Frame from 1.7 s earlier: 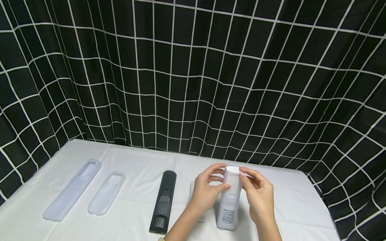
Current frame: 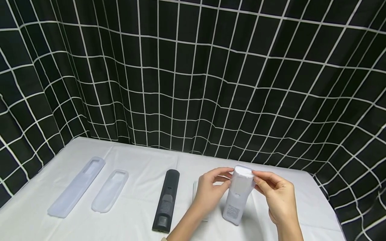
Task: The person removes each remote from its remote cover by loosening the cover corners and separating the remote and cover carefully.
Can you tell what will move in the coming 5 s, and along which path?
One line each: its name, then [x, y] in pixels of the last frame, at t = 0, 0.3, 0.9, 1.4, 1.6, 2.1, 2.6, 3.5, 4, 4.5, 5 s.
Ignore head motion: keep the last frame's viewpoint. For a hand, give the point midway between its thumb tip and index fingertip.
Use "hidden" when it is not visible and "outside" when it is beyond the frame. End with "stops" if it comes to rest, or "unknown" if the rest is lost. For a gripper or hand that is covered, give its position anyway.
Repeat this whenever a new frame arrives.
left hand: [237, 171] [241, 171] [243, 173] [243, 174] [243, 174] [245, 175] [248, 177] [246, 175] [243, 172] [240, 170] [241, 174]

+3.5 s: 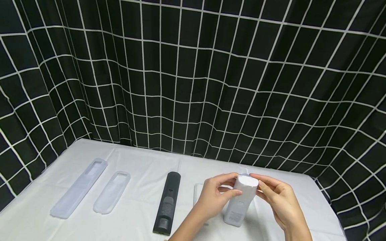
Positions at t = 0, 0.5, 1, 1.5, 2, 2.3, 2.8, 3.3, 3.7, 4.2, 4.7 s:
left hand: [246, 177] [244, 175] [241, 173] [241, 177] [238, 174] [235, 172] [241, 172] [235, 169] [238, 172] stops
right hand: [256, 172] [253, 174] [251, 173] [251, 174] [248, 174] [247, 174] [250, 175] [246, 176] [249, 175] [248, 174] [250, 172]

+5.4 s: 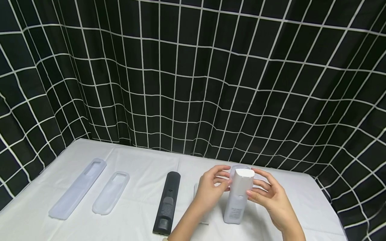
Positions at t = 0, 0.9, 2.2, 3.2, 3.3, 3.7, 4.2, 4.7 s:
large white remote control: [239, 196] [241, 191] [237, 186] stops
translucent silicone remote cover: [238, 197] [239, 193] [236, 189] stops
left hand: [237, 169] [241, 176] [237, 178] [236, 181] stops
right hand: [252, 176] [249, 182] [245, 181] [245, 186] stops

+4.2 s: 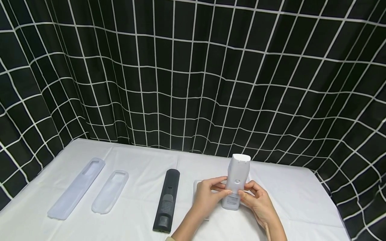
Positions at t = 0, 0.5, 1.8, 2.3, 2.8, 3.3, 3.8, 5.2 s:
large white remote control: [236, 182] [236, 182] [236, 180] [238, 183] [238, 185] [240, 188] [244, 187] [249, 174]
translucent silicone remote cover: [235, 186] [235, 186] [235, 186] [235, 187] [234, 189] [235, 191] [238, 192] [237, 175]
right hand: [244, 184] [243, 184] [246, 176] [254, 168] [259, 164] [260, 165] [266, 165] [277, 165]

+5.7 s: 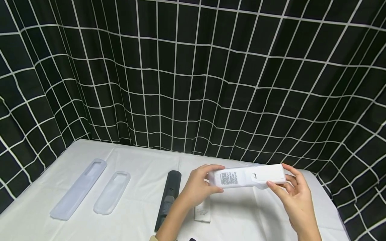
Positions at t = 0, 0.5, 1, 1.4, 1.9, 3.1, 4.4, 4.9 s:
large white remote control: [250, 176] [249, 177] [247, 179] [244, 180] stops
translucent silicone remote cover: [238, 177] [238, 176] [234, 177] [231, 178] [229, 179] [225, 177] stops
left hand: [229, 174] [224, 168] [219, 164] [216, 164] [213, 164] [209, 163] [207, 163] [205, 162]
right hand: [274, 168] [271, 174] [267, 176] [265, 177] [262, 178] stops

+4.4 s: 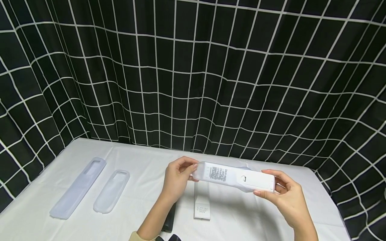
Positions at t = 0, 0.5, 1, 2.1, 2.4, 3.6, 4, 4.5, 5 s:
large white remote control: [239, 178] [241, 179] [242, 178] [246, 179] [246, 178] [248, 179] [249, 181] stops
translucent silicone remote cover: [224, 175] [223, 175] [223, 175] [219, 174] [218, 174] [217, 173] [218, 176] [219, 178] [217, 182]
left hand: [206, 161] [205, 160] [204, 160] [201, 159] [200, 158] [199, 157] [201, 161] [207, 164] [213, 171]
right hand: [260, 175] [261, 176] [262, 176] [265, 177] [265, 177] [267, 177] [269, 178] [271, 179] [272, 172]

